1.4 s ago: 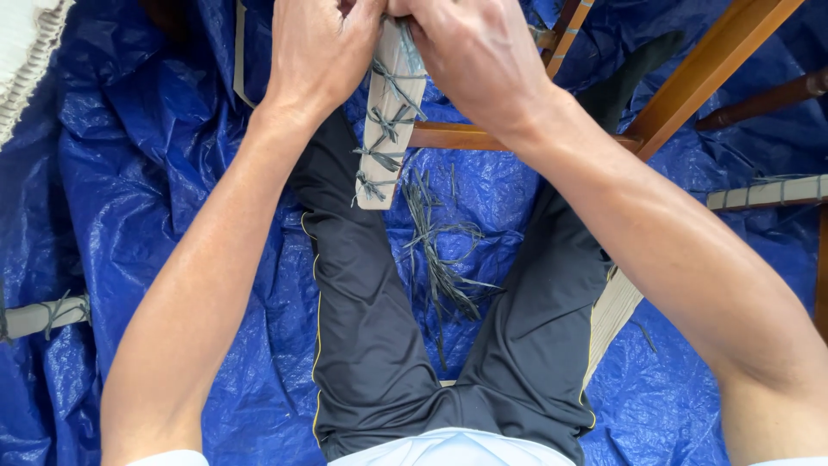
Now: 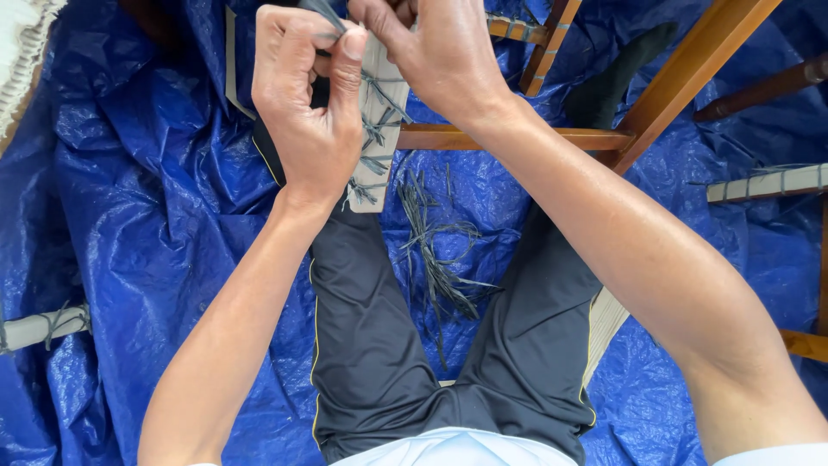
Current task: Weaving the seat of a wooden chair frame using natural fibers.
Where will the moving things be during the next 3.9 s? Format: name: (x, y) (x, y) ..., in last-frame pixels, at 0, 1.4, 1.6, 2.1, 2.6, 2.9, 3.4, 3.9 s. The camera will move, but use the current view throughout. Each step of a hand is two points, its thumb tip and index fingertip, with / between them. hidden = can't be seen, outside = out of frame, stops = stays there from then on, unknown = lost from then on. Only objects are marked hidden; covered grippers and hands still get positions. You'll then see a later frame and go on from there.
gray-green twine strand: (336, 22) (376, 16) (373, 10) (372, 16) (377, 20) (374, 23) (377, 18) (385, 21)
left hand: (357, 29)/(342, 43) (373, 21)/(362, 12) (373, 15)/(361, 9) (354, 19)/(330, 2) (377, 32)/(365, 21) (377, 33)/(359, 24) (377, 39)/(366, 45) (362, 44)/(351, 47)
right hand: outside/(373, 14) (388, 3)/(399, 3) (385, 19)/(387, 9) (381, 22)/(385, 20) (383, 19)/(381, 18) (380, 25)/(383, 30) (379, 14)/(384, 10) outside/(447, 23)

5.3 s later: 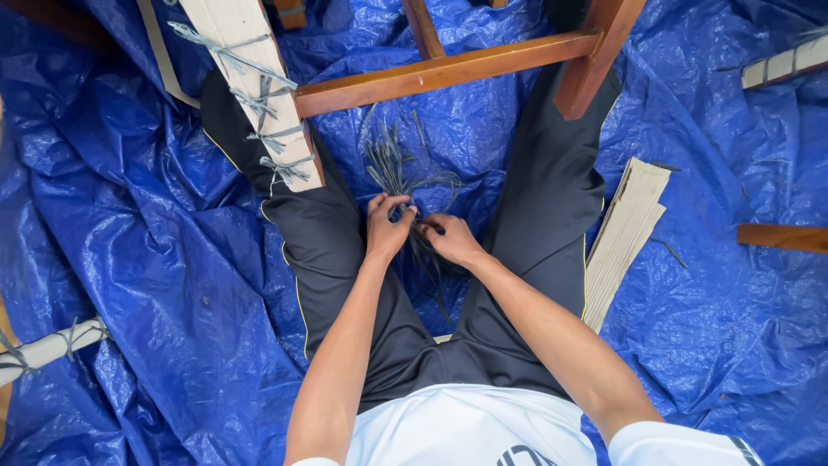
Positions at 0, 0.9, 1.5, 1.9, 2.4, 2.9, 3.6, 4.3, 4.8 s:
left hand: (415, 210)/(409, 200) (402, 227)/(399, 222) (403, 223)/(401, 221) (402, 226)/(398, 220) (399, 221)/(398, 217) (416, 223)/(414, 215) (415, 231)/(418, 235) (406, 214)/(405, 212) (407, 215)/(405, 214)
right hand: (422, 228)/(421, 226) (427, 219)/(425, 217) (424, 218)/(424, 216) (423, 220)/(422, 218) (420, 225)/(420, 221) (422, 221)/(422, 215) (420, 212)/(419, 206) (414, 220)/(414, 216) (414, 220)/(414, 216)

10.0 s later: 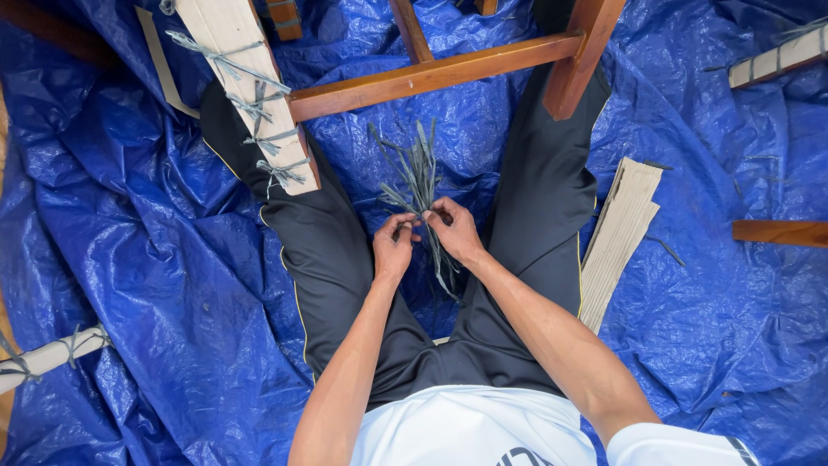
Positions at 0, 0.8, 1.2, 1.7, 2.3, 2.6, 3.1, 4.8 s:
bundle of gray-green twine strips: (424, 215) (413, 217) (413, 217) (412, 217) (414, 217) (414, 216) (406, 201) (406, 201)
gray-green twine strand: hidden hidden (420, 215) (420, 209) (422, 210) (423, 209) (419, 164) outside
left hand: (409, 222)/(415, 217) (419, 233)/(428, 233) (409, 225)/(419, 220) (401, 213)/(404, 212) (401, 211)/(412, 218) (401, 211)/(412, 218) (302, 196)/(313, 201) outside
right hand: (425, 214)/(432, 216) (427, 213)/(421, 199) (428, 212)/(429, 217) (437, 203)/(436, 213) (437, 204)/(439, 215) (438, 202)/(439, 213) (459, 149)/(454, 158) outside

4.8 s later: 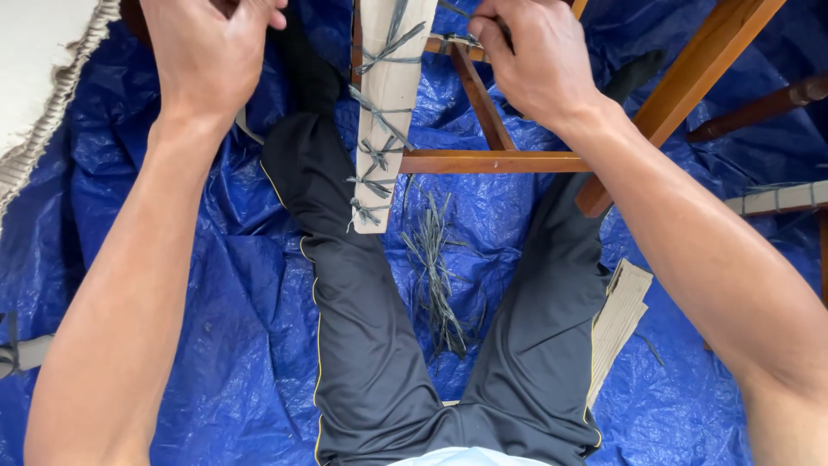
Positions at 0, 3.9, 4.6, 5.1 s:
gray-green twine strand: (450, 8) (402, 23) (437, 0) (437, 0)
left hand: outside/(281, 1) outside/(345, 31) (409, 219)/(431, 215) unknown
right hand: (489, 25)/(486, 28) (416, 14)/(423, 17) (485, 230)/(486, 229) (463, 271)/(464, 268)

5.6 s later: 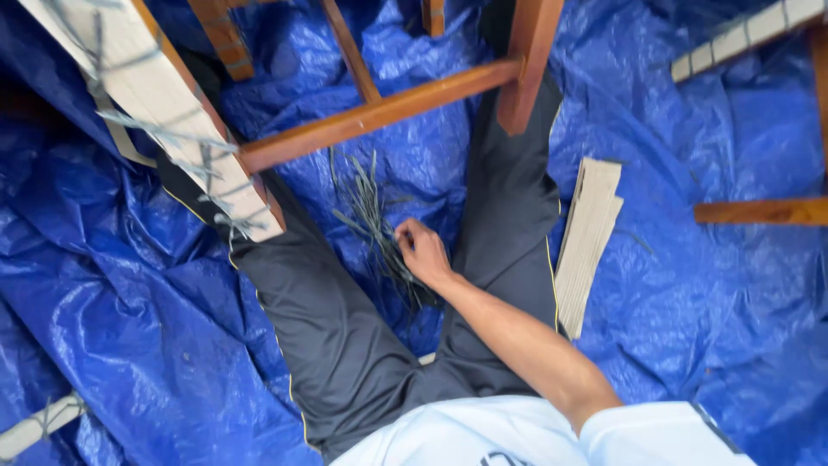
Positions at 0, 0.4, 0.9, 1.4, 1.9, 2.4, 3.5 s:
corrugated cardboard strip: (582, 243) (582, 243) (582, 243) (567, 237) (577, 221) (549, 238) (526, 246)
left hand: (458, 430)/(442, 429) (380, 232)/(375, 237) (393, 250)/(397, 252) (394, 254)/(396, 254) (387, 254)/(391, 253) (385, 261)/(390, 259) (379, 269)/(383, 266)
right hand: (403, 235)/(402, 233) (416, 228)/(416, 224) (540, 206)/(545, 198) (552, 265)/(572, 257) (581, 250)/(583, 244) (550, 267)/(560, 253) (582, 216)/(604, 204)

